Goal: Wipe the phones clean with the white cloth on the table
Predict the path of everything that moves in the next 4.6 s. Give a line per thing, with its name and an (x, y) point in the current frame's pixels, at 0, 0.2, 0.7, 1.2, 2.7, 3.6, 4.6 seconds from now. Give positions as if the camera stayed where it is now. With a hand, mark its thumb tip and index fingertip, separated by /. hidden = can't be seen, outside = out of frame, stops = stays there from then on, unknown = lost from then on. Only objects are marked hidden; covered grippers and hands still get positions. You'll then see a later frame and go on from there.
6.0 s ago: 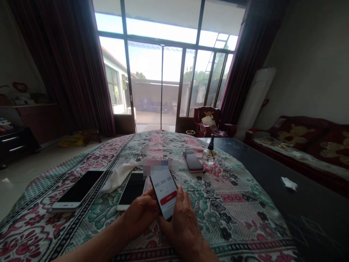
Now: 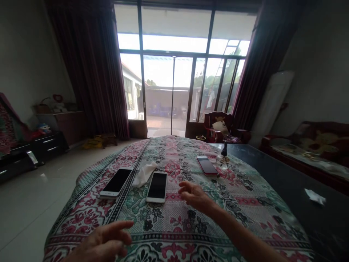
white phone with black screen: (158, 186) (158, 186) (161, 186) (158, 185) (159, 183) (123, 177) (119, 179)
dark blue phone: (207, 165) (207, 165) (207, 165) (207, 165) (207, 165) (204, 163) (193, 162)
left hand: (129, 234)/(138, 218) (144, 194)/(150, 184) (156, 188)/(155, 179) (150, 174)/(151, 176) (168, 195)/(163, 176) (126, 181)/(127, 166) (194, 166)/(191, 164)
right hand: (183, 194)/(178, 187) (175, 189)/(172, 181) (172, 184)/(170, 178) (174, 181)/(170, 177) (168, 184)/(164, 176) (202, 169)/(206, 162) (196, 166)/(203, 164)

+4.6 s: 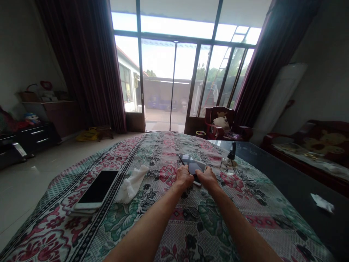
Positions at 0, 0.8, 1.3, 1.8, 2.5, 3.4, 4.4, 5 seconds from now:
dark blue phone: (193, 165) (177, 167) (163, 169) (102, 176) (102, 181) (99, 181) (96, 188) (96, 188)
white phone with pinkish edge: (195, 179) (176, 187) (157, 195) (89, 201) (92, 206) hidden (87, 210) (87, 210)
white cloth: (131, 185) (131, 185) (131, 185) (131, 185) (131, 185) (131, 185) (159, 177) (180, 202)

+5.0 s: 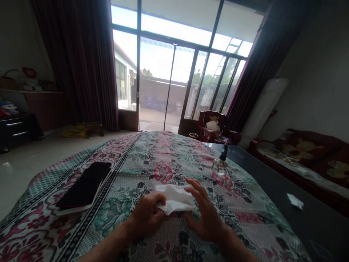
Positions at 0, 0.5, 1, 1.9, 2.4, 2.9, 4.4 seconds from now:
white cloth: (174, 199) (174, 197) (177, 195) (179, 180) (172, 174) (168, 173) (160, 166)
clear spray bottle with black nozzle: (221, 162) (221, 162) (221, 162) (223, 165) (218, 162) (190, 179) (181, 195)
left hand: (158, 209)/(164, 207) (160, 191)/(161, 180) (168, 188)/(170, 174) (177, 176)/(175, 176) (169, 173)/(169, 169) (167, 172)/(167, 167) (159, 164)/(159, 163)
right hand: (188, 212)/(185, 193) (185, 196)/(184, 191) (187, 195)/(186, 194) (222, 168)/(229, 161) (211, 165)/(216, 160) (189, 190)/(187, 174) (173, 196)/(167, 182)

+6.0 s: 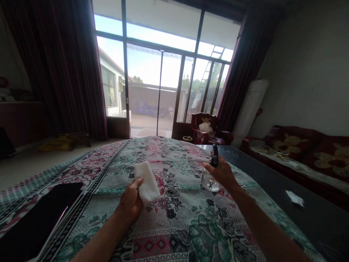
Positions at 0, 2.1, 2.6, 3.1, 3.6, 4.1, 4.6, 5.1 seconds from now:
dark blue phone: (41, 217) (41, 217) (44, 214) (47, 212) (56, 208) (158, 216) (150, 217) (152, 216)
white cloth: (147, 182) (152, 216) (176, 191) (174, 198) (173, 197) (187, 183) (161, 199) (152, 206)
clear spray bottle with black nozzle: (212, 173) (220, 174) stops
left hand: (144, 178)/(146, 173) (110, 221)/(115, 201) unknown
right hand: (205, 163)/(208, 157) (157, 226)/(153, 209) (179, 199)/(177, 187) (179, 200)/(180, 185) (177, 200)/(178, 186) (195, 191)/(193, 180) (180, 205)/(169, 197) (158, 222)/(154, 211)

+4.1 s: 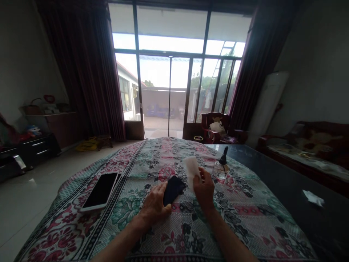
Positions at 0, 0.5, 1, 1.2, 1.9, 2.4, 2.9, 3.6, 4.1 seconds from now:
white cloth: (192, 171) (174, 180) (167, 185) (172, 183) (167, 183) (170, 181) (171, 184) (174, 181) (166, 189)
left hand: (168, 204)/(168, 183) (163, 204)/(160, 192) (160, 203)/(159, 186) (158, 204)/(158, 186) (158, 204)/(158, 188) (161, 205)/(159, 189) (161, 204)/(159, 189) stops
right hand: (197, 176)/(197, 169) (187, 184)/(179, 179) (172, 194)/(169, 188) (177, 189)/(174, 185) (173, 189)/(171, 190) (172, 184)/(172, 187) (174, 187)/(172, 189) (175, 184)/(174, 186) (167, 192)/(167, 196)

